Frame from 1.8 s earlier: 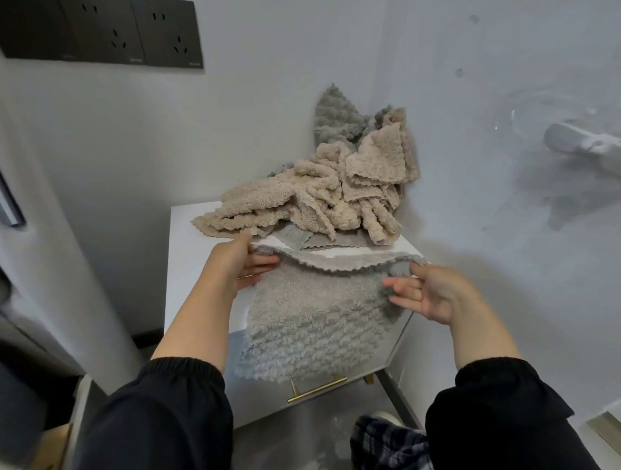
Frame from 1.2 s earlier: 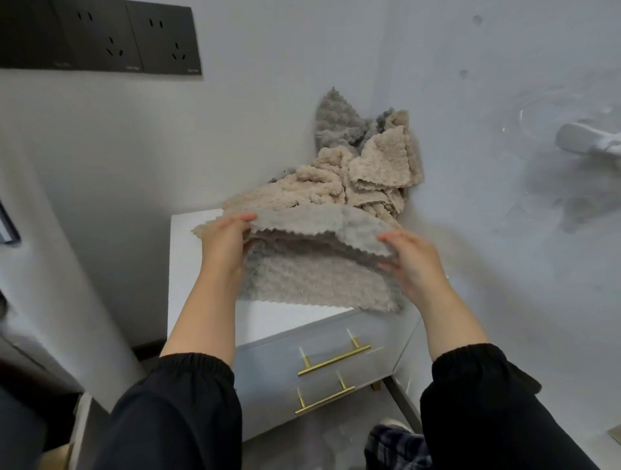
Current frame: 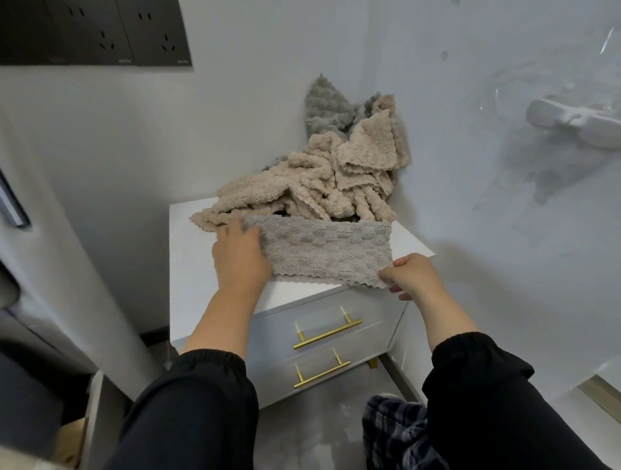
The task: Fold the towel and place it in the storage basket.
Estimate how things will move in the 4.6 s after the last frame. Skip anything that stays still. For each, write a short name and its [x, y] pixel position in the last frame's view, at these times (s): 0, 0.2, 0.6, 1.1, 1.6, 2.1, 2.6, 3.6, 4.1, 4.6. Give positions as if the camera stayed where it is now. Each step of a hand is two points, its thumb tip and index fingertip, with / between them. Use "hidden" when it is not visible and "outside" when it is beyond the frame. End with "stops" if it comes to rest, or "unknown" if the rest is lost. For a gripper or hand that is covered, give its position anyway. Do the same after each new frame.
gray textured towel: [315, 250] [313, 250] [336, 285] [363, 273] [330, 282] [322, 292] [317, 295] [323, 295] [323, 303] [323, 303]
left hand: [253, 251]/[257, 230] [306, 260]/[302, 235] [326, 249]/[315, 271] [347, 237]/[332, 241] [305, 217]/[317, 214] [301, 228]/[284, 247] [281, 241]/[282, 252] [293, 253]/[296, 249] [295, 264]/[287, 272] [302, 267]/[290, 238]
right hand: [383, 274]/[394, 272] [381, 262]/[390, 278] [393, 242]/[390, 239] [375, 227]/[367, 215] [353, 227]/[353, 225] [346, 243]/[354, 246] [349, 236]/[349, 235] [356, 249]/[351, 243] [360, 280]/[355, 265] [350, 271]/[349, 246]

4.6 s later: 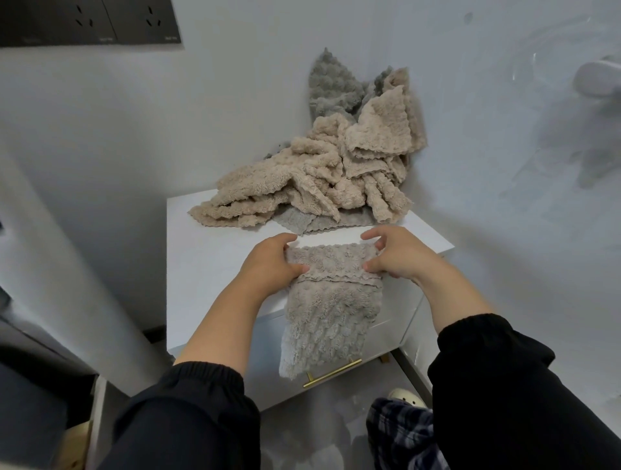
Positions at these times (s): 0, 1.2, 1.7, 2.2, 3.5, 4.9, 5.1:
gray textured towel: [332, 302] [347, 280] [343, 279] [334, 247] [341, 266] outside outside
left hand: [308, 264]/[295, 232] [315, 244]/[310, 256] [317, 261]/[305, 233] [289, 239]/[294, 217] [329, 271]/[311, 246] outside outside
right hand: [362, 267]/[360, 239] [377, 250]/[367, 239] [366, 253]/[367, 226] [367, 231]/[358, 206] [353, 283]/[360, 256] outside outside

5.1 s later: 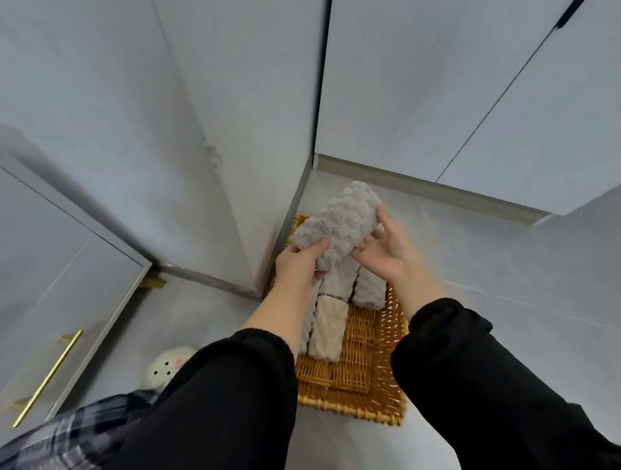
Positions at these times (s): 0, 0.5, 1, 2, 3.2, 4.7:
gray textured towel: [338, 225] [372, 303] [362, 337] [360, 332] [358, 379] hidden
left hand: [332, 242]/[326, 238] [282, 279]/[279, 291] [273, 294]/[273, 302] [274, 292]/[274, 300] [235, 225]/[242, 213] outside
right hand: [371, 208]/[352, 213] [378, 282]/[374, 285] [372, 318]/[375, 318] [352, 320]/[359, 305] [284, 214]/[284, 182] outside

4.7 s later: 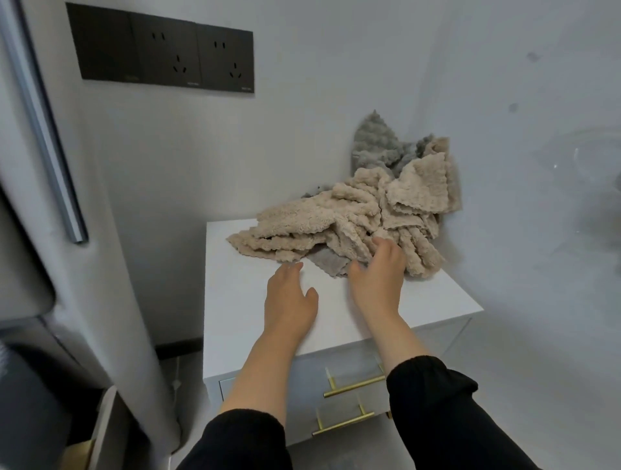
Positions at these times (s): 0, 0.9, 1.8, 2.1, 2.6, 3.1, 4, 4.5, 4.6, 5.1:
beige textured towel: [286, 229] [286, 229] [287, 239] [246, 244] [275, 254] [298, 292] [356, 387] [321, 379] [321, 375] [330, 354]
pile of beige and gray towels: [386, 204] [386, 204] [396, 221] [383, 226] [386, 209] [385, 218] stops
left hand: [309, 286]/[298, 258] [295, 264]/[268, 225] [235, 221]/[250, 222] [190, 226]/[203, 229] [246, 237]/[242, 227] [306, 245]/[316, 249] [311, 278]/[305, 290] [304, 300]/[293, 292] [294, 315]/[290, 300] [266, 285]/[260, 294]
right hand: [356, 261]/[375, 239] [350, 270]/[346, 274] [355, 253]/[370, 219] [305, 273]/[318, 230] [335, 238]/[332, 216] [351, 265]/[337, 271] [391, 280]/[389, 278] [318, 326]/[343, 307] [335, 322]/[346, 309] [402, 301]/[392, 302]

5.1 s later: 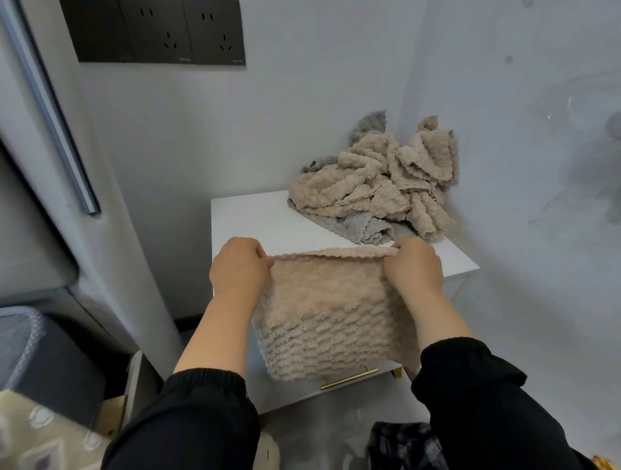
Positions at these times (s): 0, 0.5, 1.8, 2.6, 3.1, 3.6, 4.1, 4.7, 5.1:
beige textured towel: [330, 312] [338, 298] [343, 282] [339, 273] [335, 265] [331, 274] [337, 278] stops
left hand: [268, 252]/[263, 261] [259, 231]/[262, 237] [260, 270]/[270, 279] [326, 291]/[324, 254] [280, 273]/[290, 267] [284, 290]/[301, 295] [308, 294]/[314, 304] [350, 289]/[345, 254] [347, 292]/[345, 257]
right hand: [398, 261]/[388, 263] [416, 243]/[421, 258] [420, 278]/[420, 272] [379, 266]/[378, 256] [331, 293]/[339, 268] [364, 290]/[353, 291] [373, 293]/[363, 295] [412, 279]/[424, 302] [428, 293]/[433, 293]

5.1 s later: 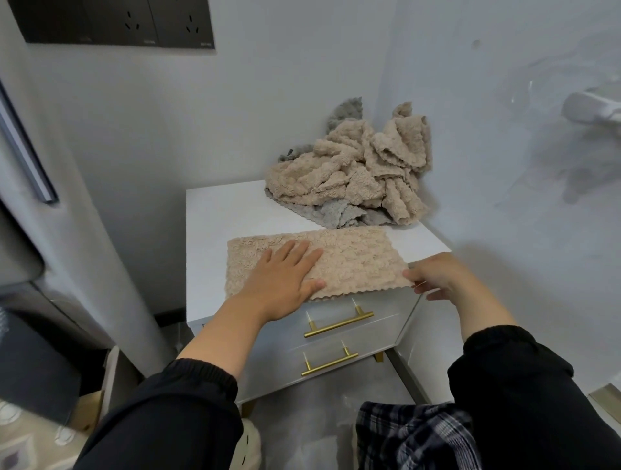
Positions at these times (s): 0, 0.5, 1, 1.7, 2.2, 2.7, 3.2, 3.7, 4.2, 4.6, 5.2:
beige textured towel: [316, 264] [316, 264] [318, 264] [361, 283] [331, 291] [333, 291] [328, 292] [323, 265] [326, 278] [325, 282] [329, 258]
left hand: [321, 278]/[320, 243] [321, 279]/[320, 245] [323, 278]/[321, 244] [342, 255]/[338, 245] [324, 235]/[329, 231] [322, 234]/[329, 227] [311, 238]/[293, 252] [281, 202]/[293, 204] [284, 243]/[289, 236] [290, 256]/[283, 229] [286, 225]/[291, 217]
right hand: [402, 276]/[406, 277] [396, 250]/[392, 280] [387, 257]/[388, 269] [367, 253]/[369, 235] [371, 239]/[378, 230] [377, 242]/[387, 230] [367, 238]/[379, 244] [354, 196]/[349, 206] [351, 239]/[349, 236] [346, 250]/[349, 226] [351, 221]/[351, 209]

